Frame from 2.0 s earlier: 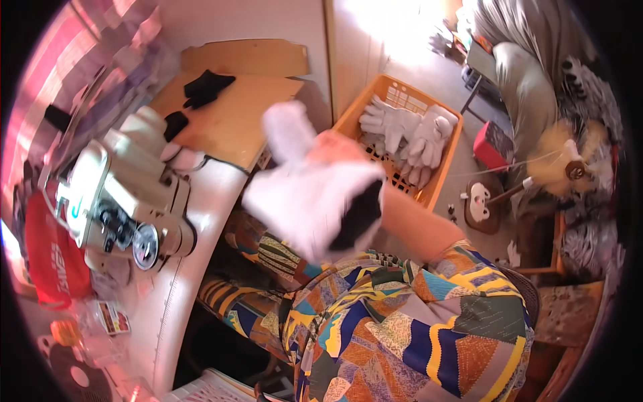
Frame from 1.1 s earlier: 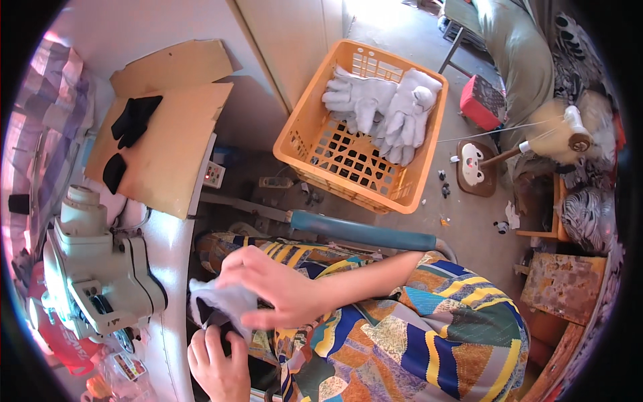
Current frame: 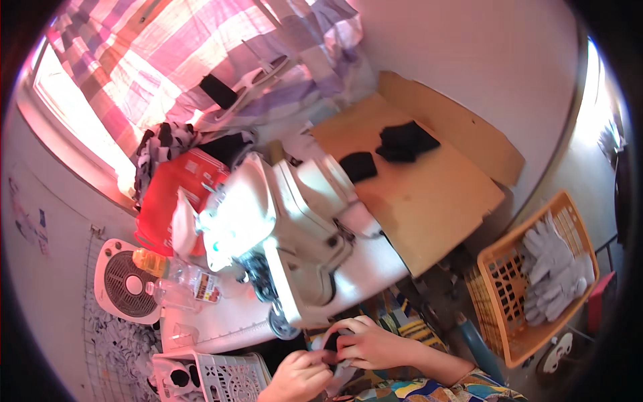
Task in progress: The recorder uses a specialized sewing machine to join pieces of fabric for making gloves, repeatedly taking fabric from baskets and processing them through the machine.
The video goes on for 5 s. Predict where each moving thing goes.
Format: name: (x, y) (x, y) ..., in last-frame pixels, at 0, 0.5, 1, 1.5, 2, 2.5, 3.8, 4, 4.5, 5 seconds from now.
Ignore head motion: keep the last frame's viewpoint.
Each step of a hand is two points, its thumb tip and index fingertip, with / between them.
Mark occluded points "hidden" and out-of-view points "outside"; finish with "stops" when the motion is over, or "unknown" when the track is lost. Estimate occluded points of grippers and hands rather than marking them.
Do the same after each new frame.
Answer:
white fleece glove: (337, 364) (330, 356) (324, 349) (318, 342) (344, 343) (348, 355) (339, 364) (354, 368) (367, 387) (364, 374)
black knit cuff: (407, 139) (407, 139) (407, 139) (407, 139) hidden hidden (414, 267) (381, 356) (359, 346) (338, 345)
left hand: (329, 380)/(326, 379) (339, 365)/(337, 359) (356, 352)/(345, 357) (351, 364)/(350, 354) (373, 361)/(370, 358) (358, 382)/(356, 380) (335, 367)/(325, 361) (361, 341)/(376, 324) (344, 341)/(364, 335) (348, 338)/(360, 331)
right hand: (349, 366)/(338, 360) (368, 348)/(356, 346) (370, 342)/(364, 339) (376, 334)/(359, 335) (387, 346)/(380, 339) (381, 374)/(370, 361) (424, 239)/(424, 215) (388, 333)/(384, 318) (371, 322)/(372, 307) (359, 362)/(356, 347)

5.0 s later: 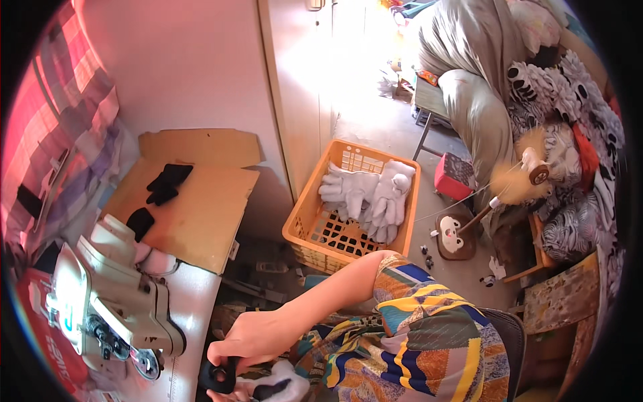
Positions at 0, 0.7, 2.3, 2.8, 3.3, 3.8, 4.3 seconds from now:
white fleece glove: (276, 384) (274, 381) (289, 401) outside outside (260, 397) (231, 393)
black knit cuff: (218, 374) (219, 370) (238, 379) (240, 358) outside outside outside
left hand: (228, 367)/(232, 355) (229, 355)/(239, 345) (220, 381)/(239, 366) outside/(208, 387) outside outside outside
right hand: (243, 373)/(222, 362) (246, 374)/(245, 359) (268, 369)/(253, 370) (261, 379)/(232, 378) outside (288, 385)/(271, 387) (268, 379)/(258, 384)

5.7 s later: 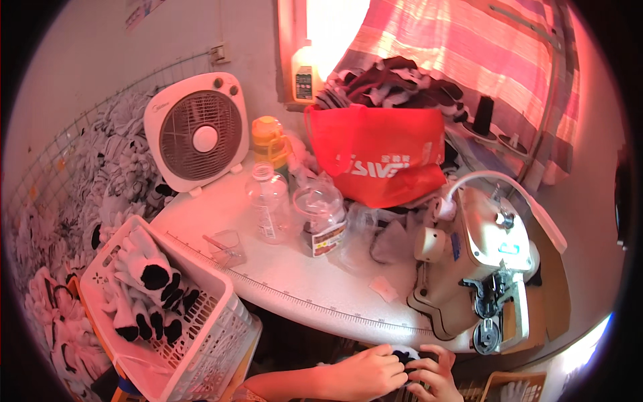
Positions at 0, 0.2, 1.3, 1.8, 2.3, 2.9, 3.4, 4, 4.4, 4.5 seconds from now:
white fleece glove: (404, 354) (402, 351) (438, 378) (448, 356) (456, 359) (437, 362) (424, 354) (431, 364) (420, 366) (420, 365)
black knit cuff: (404, 360) (402, 360) (436, 339) (461, 318) (459, 315) (444, 325) (440, 326) (445, 326) (430, 328) (428, 325)
left hand: (393, 387)/(392, 380) (399, 383)/(389, 376) (436, 363)/(444, 356) (460, 326)/(468, 315) (455, 325)/(471, 317) (450, 330)/(460, 320) (443, 336)/(443, 327) (448, 330)/(461, 322) (439, 332)/(437, 328) (433, 328)/(434, 324)
right hand: (406, 385)/(411, 373) (405, 384)/(413, 378) (448, 364)/(456, 356) (472, 329)/(474, 321) (482, 327)/(486, 315) (423, 375)/(433, 360) (416, 373)/(425, 356) (429, 369)/(438, 348) (407, 382)/(403, 366) (410, 381)/(407, 366)

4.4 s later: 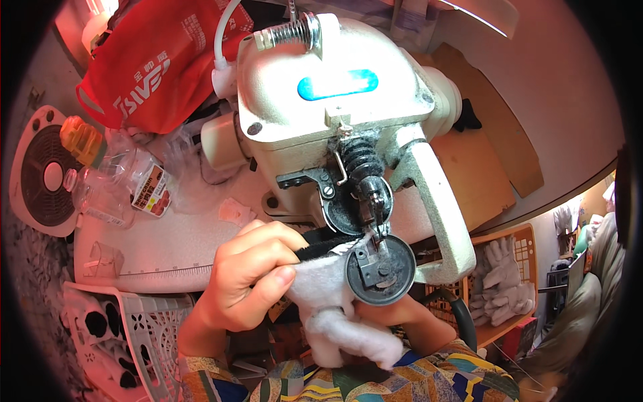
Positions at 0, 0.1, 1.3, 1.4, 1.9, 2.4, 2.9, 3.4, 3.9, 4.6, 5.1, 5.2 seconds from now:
white fleece glove: (330, 301) (329, 301) (326, 292) (330, 295) (332, 300) (321, 285) (324, 281) (344, 294) (330, 290) (340, 301) (327, 293) (327, 294)
black knit cuff: (321, 243) (316, 240) (320, 242) (327, 242) (333, 245) (329, 246) (314, 242) (342, 247) (321, 240) (344, 245) (318, 244) (319, 245)
left hand: (295, 278)/(291, 271) (288, 269)/(283, 265) (298, 262)/(292, 264) (311, 266)/(307, 263) (323, 295)/(311, 276) (299, 271)/(295, 268) (287, 270)/(282, 267) (328, 263)/(325, 261) (296, 261)/(290, 256) (333, 257)/(326, 252) (302, 268)/(282, 257) (308, 265)/(285, 265)
right hand: (343, 308)/(331, 288) (346, 307)/(336, 286) (346, 320)/(365, 256) (351, 317)/(381, 248) (339, 322)/(337, 274) (331, 309)/(330, 277) (323, 304)/(329, 273) (344, 291)/(367, 249) (350, 310)/(358, 251) (360, 287)/(377, 237) (354, 291)/(383, 237) (361, 283)/(393, 233)

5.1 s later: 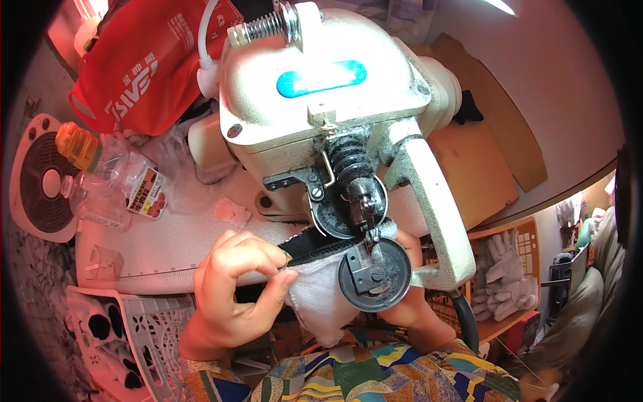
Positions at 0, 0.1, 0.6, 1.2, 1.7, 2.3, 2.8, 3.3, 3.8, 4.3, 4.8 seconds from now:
white fleece glove: (321, 296) (322, 297) (338, 309) (326, 303) (346, 318) (350, 337) (326, 341) (306, 321) (320, 344) (336, 300) (360, 293)
black knit cuff: (311, 246) (312, 247) (330, 249) (307, 240) (314, 232) (331, 306) (332, 368) (354, 342) (361, 329) (343, 331) (351, 328)
left hand: (294, 272)/(271, 264) (300, 269)/(273, 272) (331, 265)/(303, 270) (310, 263)/(278, 272) (329, 253)/(306, 267) (333, 348)/(329, 348) (316, 348)/(301, 346) (348, 351)/(339, 353) (307, 345)/(315, 327) (356, 355)/(328, 341) (339, 342)/(336, 318)
right hand: (351, 291)/(381, 236) (359, 283)/(391, 232) (373, 285)/(402, 226) (387, 278)/(407, 226) (400, 237)/(398, 204) (369, 309)/(369, 275) (352, 348)/(349, 309) (347, 362)/(339, 351) (374, 344)/(374, 327) (378, 375)/(372, 359) (353, 353)/(369, 340)

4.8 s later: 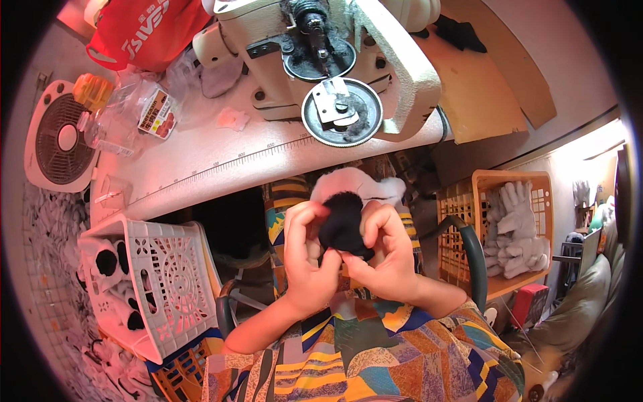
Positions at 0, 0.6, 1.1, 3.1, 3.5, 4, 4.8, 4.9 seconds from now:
white fleece glove: (352, 186) (332, 188) (337, 196) (57, 317) (104, 311) (107, 314) stops
black knit cuff: (342, 226) (345, 242) (350, 239) (80, 330) (127, 306) (127, 324) (130, 319) (130, 319)
left hand: (330, 248)/(325, 212) (305, 218)/(331, 212) (326, 257)/(320, 231) (77, 333)/(62, 321) (128, 309)/(124, 306) (141, 305)/(138, 306) (149, 286)/(146, 271) (140, 284)/(134, 268)
right hand: (344, 257)/(359, 239) (367, 209)/(346, 211) (372, 255)/(360, 221) (318, 255)/(312, 238) (307, 252)/(305, 246) (300, 250)/(297, 243) (296, 243)/(296, 237) (298, 243)/(299, 237)

